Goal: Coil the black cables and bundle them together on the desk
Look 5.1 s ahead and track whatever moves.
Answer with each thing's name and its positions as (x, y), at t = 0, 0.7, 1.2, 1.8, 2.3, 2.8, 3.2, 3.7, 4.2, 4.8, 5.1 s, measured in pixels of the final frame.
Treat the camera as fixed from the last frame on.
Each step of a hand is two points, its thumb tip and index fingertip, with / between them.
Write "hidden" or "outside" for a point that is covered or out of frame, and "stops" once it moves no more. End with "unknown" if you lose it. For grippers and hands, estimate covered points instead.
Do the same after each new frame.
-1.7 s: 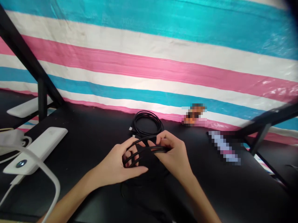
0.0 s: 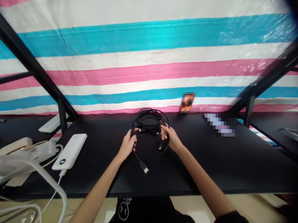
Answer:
black cable: (150, 132) (152, 136) (148, 143) (153, 136) (155, 131) (151, 142) (152, 144) (151, 155) (140, 134) (148, 130) (149, 132)
left hand: (137, 135)/(138, 130) (139, 138)/(135, 130) (137, 132)/(138, 133) (141, 136)/(137, 136) (146, 137)/(147, 136) (144, 135)/(137, 148) (144, 133)/(144, 139) (144, 137)/(143, 144) (125, 129)/(129, 132) (139, 133)/(138, 141) (145, 139)/(148, 147)
right hand: (160, 125)/(160, 123) (162, 126)/(163, 129) (158, 130)/(163, 121) (167, 126)/(172, 137) (171, 130)/(177, 142) (155, 132)/(157, 121) (156, 130)/(154, 126) (150, 135)/(148, 134) (145, 141)/(146, 148) (157, 127)/(162, 138) (160, 126)/(164, 138)

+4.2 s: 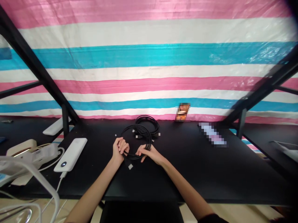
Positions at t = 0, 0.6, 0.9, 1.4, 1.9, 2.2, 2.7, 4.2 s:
black cable: (136, 141) (143, 138) (145, 140) (145, 146) (146, 151) (141, 132) (149, 124) (147, 127)
left hand: (122, 135)/(126, 138) (135, 140)/(134, 148) (140, 146)/(143, 154) (137, 146)/(140, 152) (137, 149)/(139, 154) (135, 136)/(138, 139) (147, 128)/(150, 129) (120, 134)/(122, 134)
right hand: (139, 149)/(140, 155) (151, 136)/(156, 146) (155, 135)/(158, 146) (154, 135)/(153, 130) (154, 135)/(150, 133) (153, 135)/(150, 130) (159, 132)/(160, 123) (162, 133)/(159, 133)

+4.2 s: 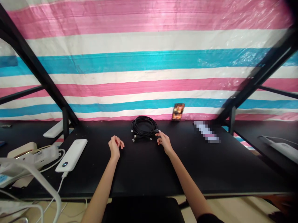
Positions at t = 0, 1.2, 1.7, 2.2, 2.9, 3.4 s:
left hand: (119, 134)/(121, 134) (124, 139)/(124, 147) (126, 138)/(126, 140) (137, 129)/(134, 125) (134, 132)/(131, 129) (130, 143)/(128, 139)
right hand: (158, 131)/(156, 133) (161, 132)/(159, 132) (162, 132)/(160, 131) (156, 130)/(156, 127) (157, 130)/(159, 125) (164, 137)/(163, 132)

